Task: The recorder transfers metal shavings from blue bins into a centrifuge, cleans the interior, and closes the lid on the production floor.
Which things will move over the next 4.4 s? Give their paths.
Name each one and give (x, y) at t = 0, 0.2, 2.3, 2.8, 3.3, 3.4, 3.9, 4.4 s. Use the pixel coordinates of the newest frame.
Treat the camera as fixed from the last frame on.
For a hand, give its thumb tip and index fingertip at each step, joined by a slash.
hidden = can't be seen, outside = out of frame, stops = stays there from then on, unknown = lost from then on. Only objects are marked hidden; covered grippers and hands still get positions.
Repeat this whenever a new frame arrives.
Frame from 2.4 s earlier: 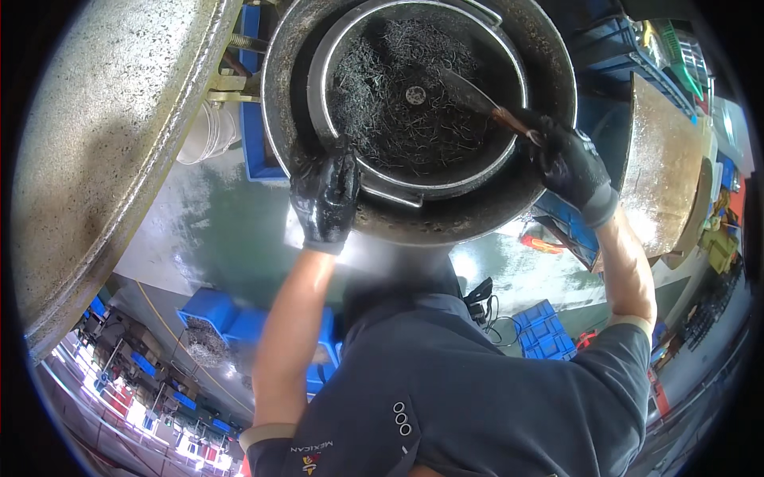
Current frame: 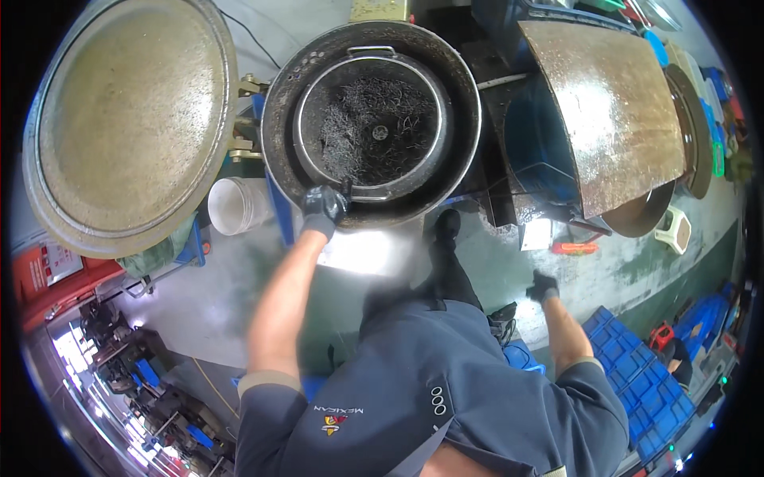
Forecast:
round steel centrifuge basket: (372, 126) (372, 125) (352, 137) (352, 137) (352, 137) (352, 137) hidden hidden
olive-green centrifuge lid: (131, 122) (131, 122) (131, 122) (129, 146) (129, 173) (126, 181) (362, 104) (397, 97)
left hand: (340, 189)/(331, 200) (356, 190)/(351, 199) (237, 226)/(243, 219) unknown
right hand: (527, 270)/(529, 275) (525, 287)/(523, 291) (541, 276)/(546, 264) (538, 260)/(532, 266) (545, 260)/(540, 267) (546, 263)/(539, 269) (530, 305)/(527, 297) (552, 336)/(545, 335)

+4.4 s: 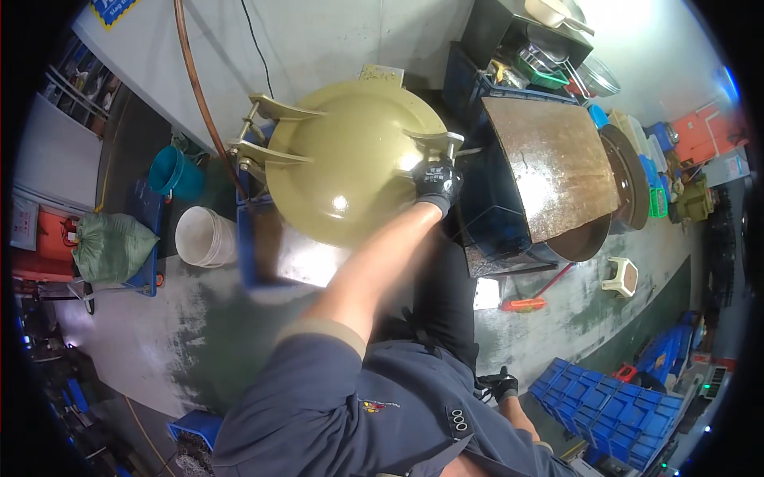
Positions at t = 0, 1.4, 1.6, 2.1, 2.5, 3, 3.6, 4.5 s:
olive-green centrifuge lid: (356, 161) (335, 171) (335, 173) (332, 174) stops
left hand: (458, 172)/(445, 162) (430, 175)/(419, 168) (432, 182)/(425, 173) (428, 187)/(421, 175) (428, 180)/(415, 167) (429, 173)/(413, 164) (428, 167)/(418, 167) (422, 164)/(420, 164)
right hand: (497, 371)/(489, 373) (360, 78)/(361, 83) (353, 92)/(353, 95) (347, 88)/(344, 92) (344, 93)/(339, 95) (411, 145)/(407, 144) (410, 153)/(418, 152) (409, 148)/(418, 147)

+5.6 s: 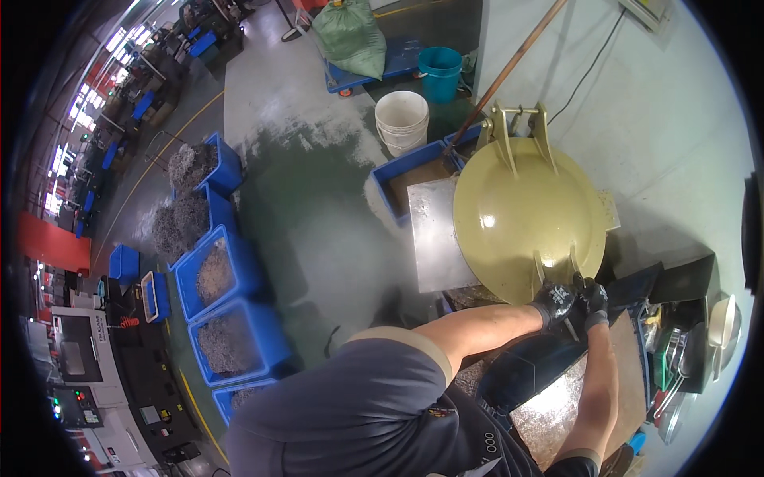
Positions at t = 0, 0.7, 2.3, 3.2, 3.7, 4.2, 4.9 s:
olive-green centrifuge lid: (529, 222) (531, 219) (492, 154) stops
blue platform cart: (382, 62) (382, 62) (382, 62) (382, 62) (382, 62) (344, 71) (324, 72)
left hand: (567, 297)/(568, 291) (568, 294)/(570, 281) (265, 259)/(271, 262) (224, 194)/(228, 196) (210, 153)/(214, 157) (218, 142)/(221, 143) (213, 141)/(217, 140)
right hand: (579, 277)/(580, 286) (580, 275)/(584, 286) (404, 185)/(397, 185) (322, 94)/(322, 96) (314, 30)/(324, 30) (298, 34)/(303, 41) (290, 47)/(295, 46)

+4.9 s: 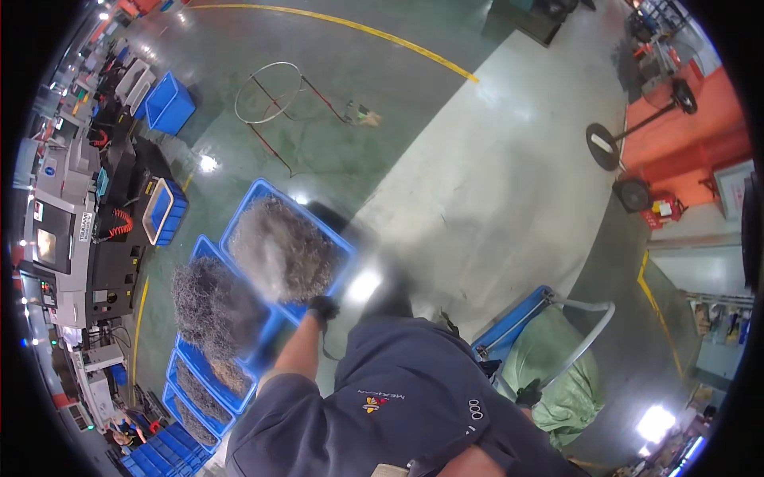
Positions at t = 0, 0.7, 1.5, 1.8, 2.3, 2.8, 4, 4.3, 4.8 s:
left hand: (330, 297)/(335, 302) (331, 188)/(336, 194) (378, 294)/(384, 294) (427, 309)/(429, 304) (427, 327)/(429, 319) (465, 331)/(461, 326) (503, 393)/(500, 390) (518, 384)/(513, 385) (544, 438)/(541, 437)
right hand: (529, 382)/(534, 377) (499, 217)/(502, 211) (419, 145)/(411, 144) (440, 120)/(432, 116) (420, 130)/(418, 127) (325, 201)/(331, 205) (352, 431)/(354, 425) outside outside

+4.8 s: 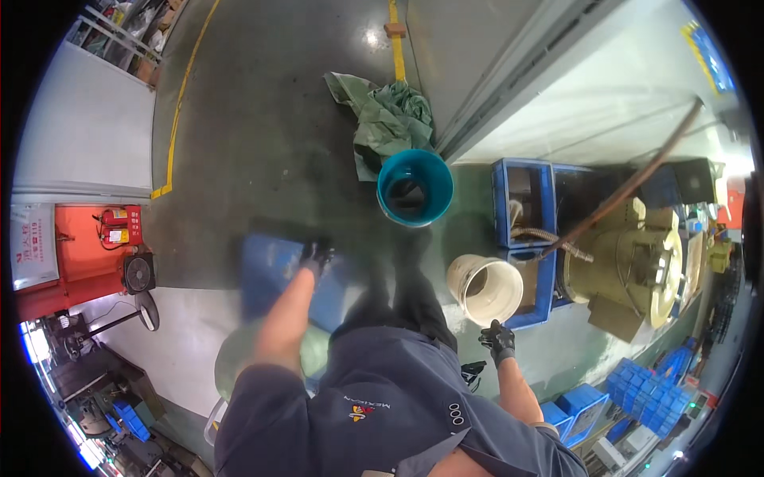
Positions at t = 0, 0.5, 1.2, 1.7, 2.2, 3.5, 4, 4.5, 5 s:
empty green woven sack: (356, 105) (356, 105) (369, 108) (368, 82) (398, 86) (472, 337) (407, 427) (433, 437) (500, 447)
left hand: (327, 239)/(331, 242) (394, 158)/(389, 158) (364, 125)/(367, 119) (360, 47)/(363, 43) (449, 39)/(448, 37) (396, 371)/(413, 359) (412, 435)/(415, 428) (418, 430)/(414, 426) (494, 432)/(493, 433)
right hand: (497, 317)/(487, 328) (499, 326)/(493, 331) (463, 355)/(454, 362) (483, 319)/(473, 327) (490, 105)/(483, 85) (517, 344)/(530, 315) (497, 424)/(501, 391) (478, 436)/(466, 433) (519, 453)/(515, 447)

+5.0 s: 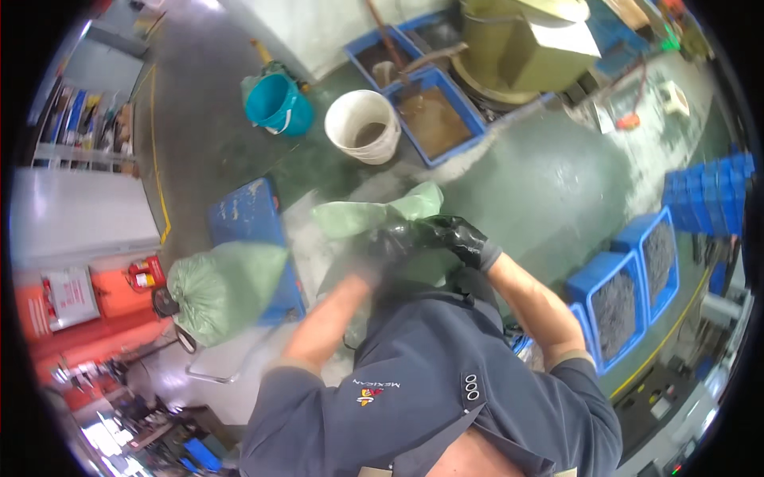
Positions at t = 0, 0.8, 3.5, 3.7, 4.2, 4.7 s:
empty green woven sack: (380, 227) (534, 155) (586, 236) (619, 254) (617, 262) (594, 253)
left hand: (406, 237)/(400, 234) (567, 167)/(568, 165) (575, 325)/(565, 317) (622, 277)/(615, 271) (627, 294)/(614, 330) (578, 347)/(570, 351)
right hand: (428, 232)/(418, 226) (575, 166)/(571, 167) (566, 123)/(555, 112) (605, 213)/(586, 202) (588, 219)/(585, 237) (584, 171)/(573, 187)

